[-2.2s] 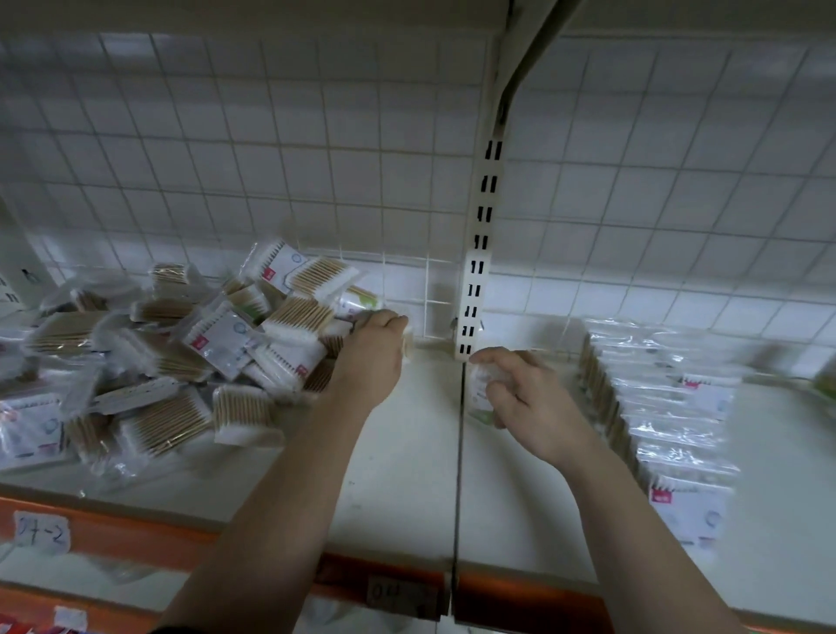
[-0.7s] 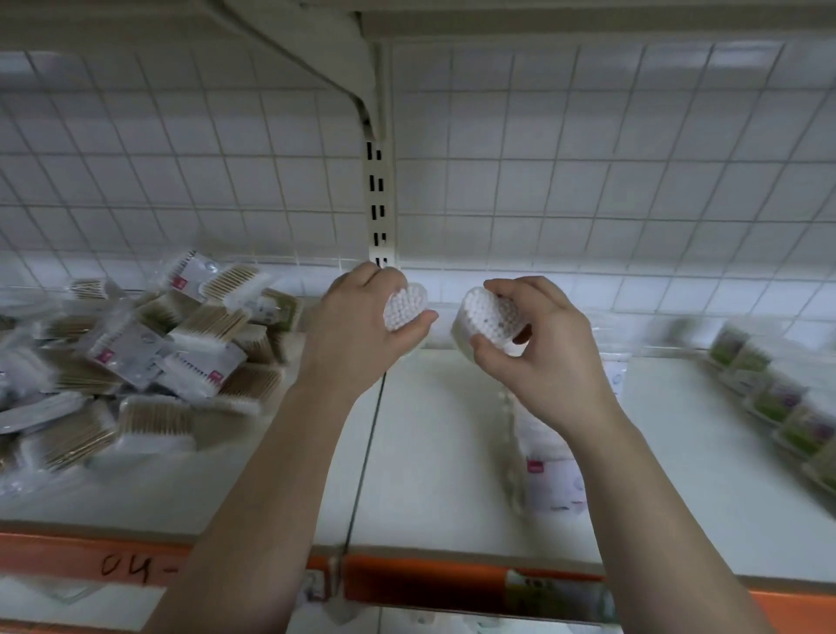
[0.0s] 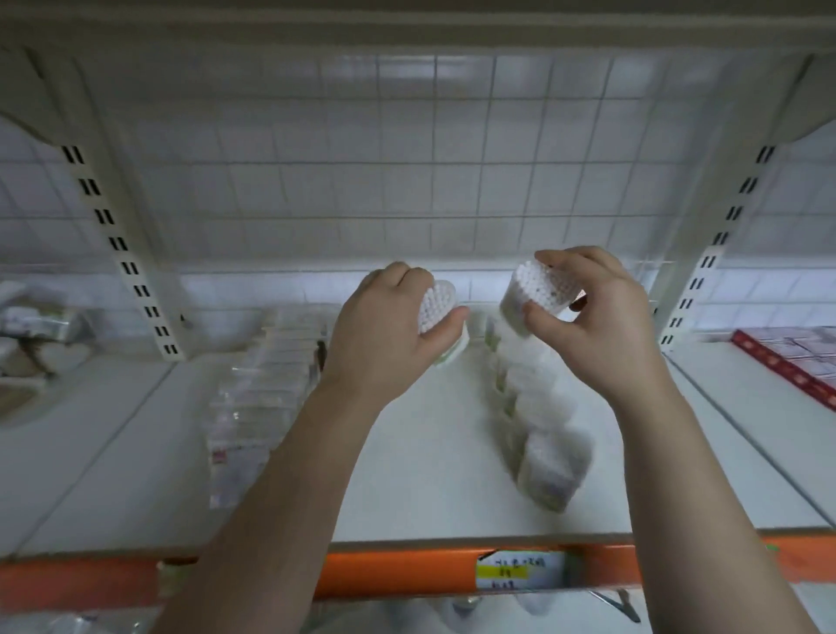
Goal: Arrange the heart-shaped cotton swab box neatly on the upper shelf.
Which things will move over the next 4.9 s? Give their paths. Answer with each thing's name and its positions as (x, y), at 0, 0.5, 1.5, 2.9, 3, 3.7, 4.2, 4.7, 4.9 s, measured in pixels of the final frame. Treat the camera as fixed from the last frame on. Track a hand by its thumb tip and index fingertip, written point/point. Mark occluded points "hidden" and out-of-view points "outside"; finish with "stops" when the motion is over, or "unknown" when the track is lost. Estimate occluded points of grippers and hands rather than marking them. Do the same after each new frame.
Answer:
heart-shaped cotton swab box: (538, 295) (607, 347) (562, 327) (583, 315) (583, 315) (583, 315) (583, 315) hidden hidden
heart-shaped cotton swab box: (441, 320) (524, 337) (514, 327) (571, 363) (573, 363) (570, 345) (569, 347) hidden hidden
left hand: (466, 308)/(430, 296) (545, 311)/(499, 286) (524, 295)/(494, 296) (610, 357)/(563, 335) (615, 359)/(565, 335) (571, 348)/(565, 322) (582, 343)/(564, 320) (497, 315)/(477, 313) (399, 308)/(385, 300)
right hand: (532, 301)/(541, 254) (589, 352)/(599, 334) (555, 334)/(553, 311) (606, 371)/(601, 356) (607, 372)/(602, 358) (604, 373)/(601, 359) (612, 358)/(604, 340) (538, 296)/(528, 277) (447, 280)/(439, 262)

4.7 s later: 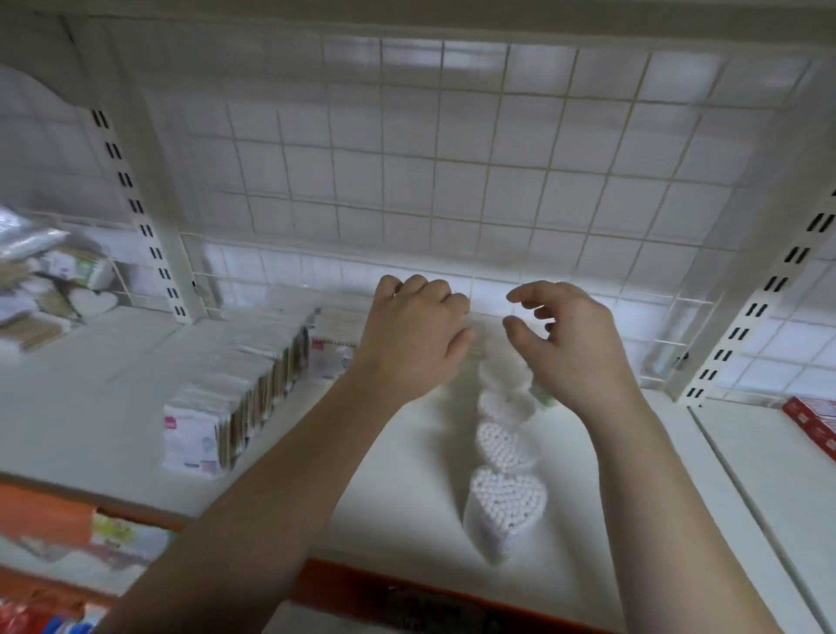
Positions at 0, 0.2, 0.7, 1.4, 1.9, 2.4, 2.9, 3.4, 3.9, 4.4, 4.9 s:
bag of wooden cotton swabs: hidden (26, 240) (26, 240) (26, 240) (26, 240) (14, 237) (20, 226) (43, 257) (50, 281) (145, 293) (302, 365)
bag of wooden cotton swabs: hidden outside outside outside outside outside outside outside outside (61, 277) (165, 330)
left hand: (464, 331)/(450, 325) (353, 307)/(348, 296) (66, 296)/(78, 285) outside outside outside outside outside outside (39, 256)/(60, 242) (155, 304)/(183, 286)
right hand: (511, 317)/(506, 294) (405, 284)/(402, 264) (103, 260)/(106, 242) outside (13, 261)/(12, 244) (3, 256)/(2, 234) outside (1, 230)/(34, 237) (26, 254)/(38, 257) (123, 268)/(124, 259) (294, 342)/(298, 330)

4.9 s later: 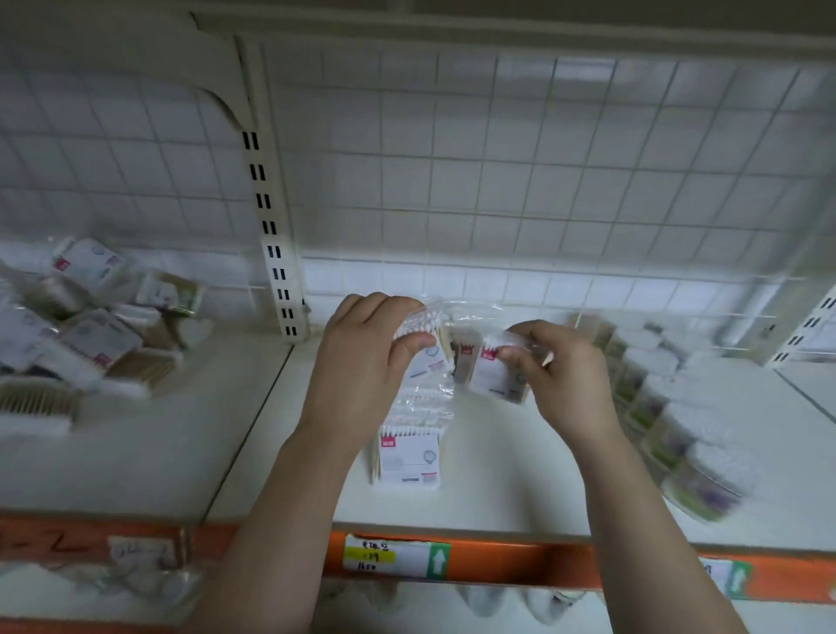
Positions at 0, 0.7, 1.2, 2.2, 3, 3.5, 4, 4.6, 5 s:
bag of wooden cotton swabs: (499, 370) (476, 372) (476, 375) hidden hidden hidden hidden hidden hidden
bag of wooden cotton swabs: (425, 350) (416, 353) (450, 327) (478, 386) stops
bag of wooden cotton swabs: (35, 405) (35, 405) (35, 405) (35, 405) (35, 405) (35, 405) (43, 402) (52, 399) (46, 396)
left hand: (426, 326)/(416, 306) (417, 330)/(405, 310) (459, 306)/(446, 284) (492, 376)/(484, 363) (476, 345)/(476, 329) (264, 381)/(268, 360) outside/(4, 403) outside outside
right hand: (502, 349)/(503, 338) (486, 361)/(484, 345) (492, 348)/(498, 332) (541, 391)/(532, 379) (538, 359)/(529, 346) (352, 347)/(338, 331) (118, 383)/(107, 365) outside outside

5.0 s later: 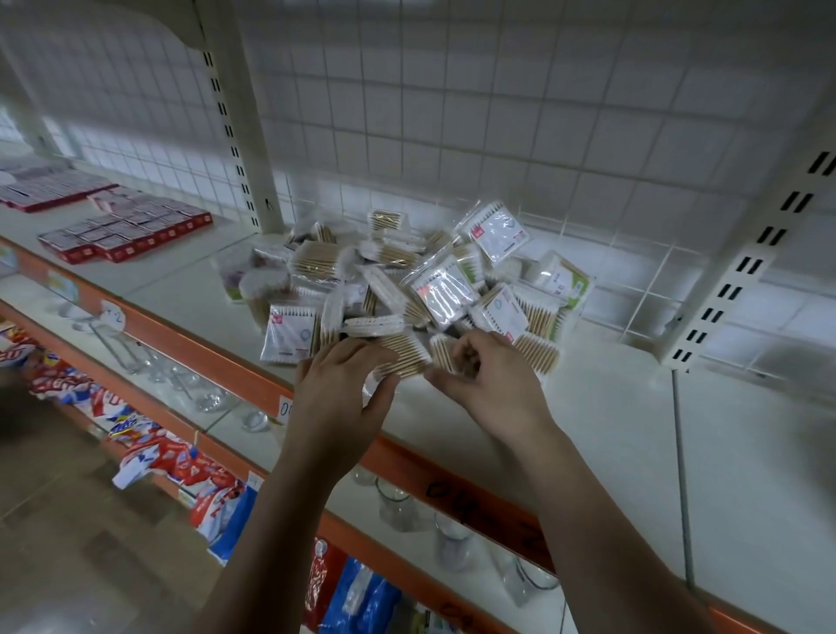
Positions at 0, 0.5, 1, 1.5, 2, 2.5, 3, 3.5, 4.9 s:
bag of wooden cotton swabs: (447, 356) (488, 366) (503, 390) (536, 395) (572, 388) (594, 391) (719, 386) outside outside
bag of wooden cotton swabs: (500, 315) (500, 315) (500, 315) (500, 315) (502, 322) (509, 322) (606, 318) outside outside
left hand: (393, 372)/(396, 358) (408, 373)/(410, 359) (443, 368)/(445, 354) (467, 368)/(469, 353) (495, 322)/(479, 296) (511, 334)/(501, 304) (621, 309)/(626, 281) outside outside
right hand: (425, 369)/(455, 358) (490, 373)/(484, 324) (521, 380)/(502, 340) (537, 373)/(568, 365) (582, 387)/(586, 355) (604, 389)/(610, 357) (754, 388)/(769, 364) outside outside

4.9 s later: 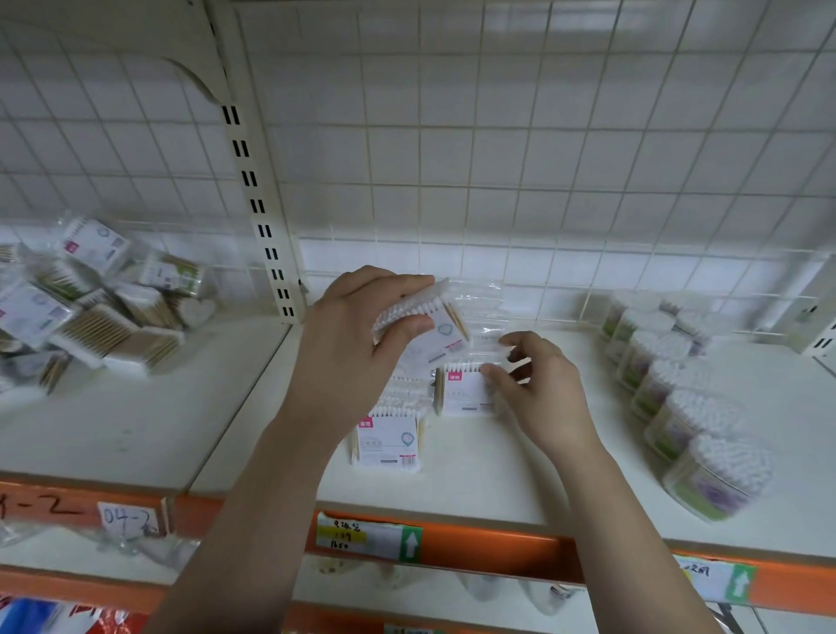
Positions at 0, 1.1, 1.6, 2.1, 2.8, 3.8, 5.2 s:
bag of wooden cotton swabs: (428, 333) (476, 417) (474, 405) stops
bag of wooden cotton swabs: (148, 307) (148, 307) (148, 307) (148, 307) (148, 307) (139, 303) (123, 329)
left hand: (423, 311)/(427, 273) (484, 419)/(486, 391) (485, 389)/(487, 364) (408, 333)/(405, 320) (98, 353)/(109, 343) outside (2, 353)/(27, 342)
right hand: (490, 365)/(500, 343) (537, 402)/(528, 385) (537, 403)/(526, 386) (509, 333)/(500, 317) (194, 320)/(183, 308) (130, 306)/(141, 283) (86, 321)/(126, 320)

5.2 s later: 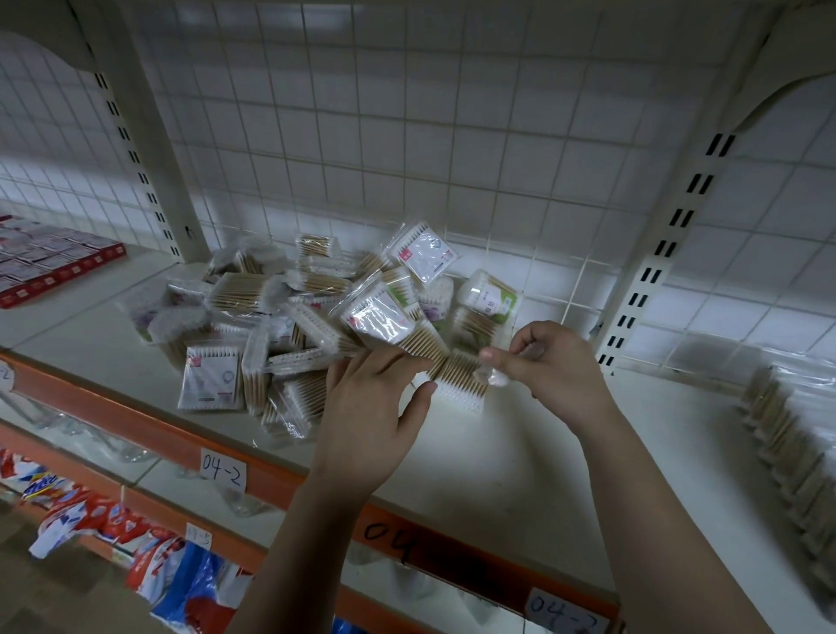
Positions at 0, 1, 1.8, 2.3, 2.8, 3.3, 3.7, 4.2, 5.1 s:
bag of wooden cotton swabs: (503, 366) (518, 387) (588, 390) outside outside outside outside hidden hidden
bag of wooden cotton swabs: (376, 311) (382, 320) (462, 326) (753, 410) outside outside outside outside outside
left hand: (428, 382)/(429, 367) (363, 304)/(363, 282) (461, 313)/(457, 285) (760, 389)/(761, 361) outside outside outside outside outside
right hand: (481, 353)/(512, 357) (514, 379)/(508, 351) (599, 379)/(597, 355) outside outside outside outside outside outside

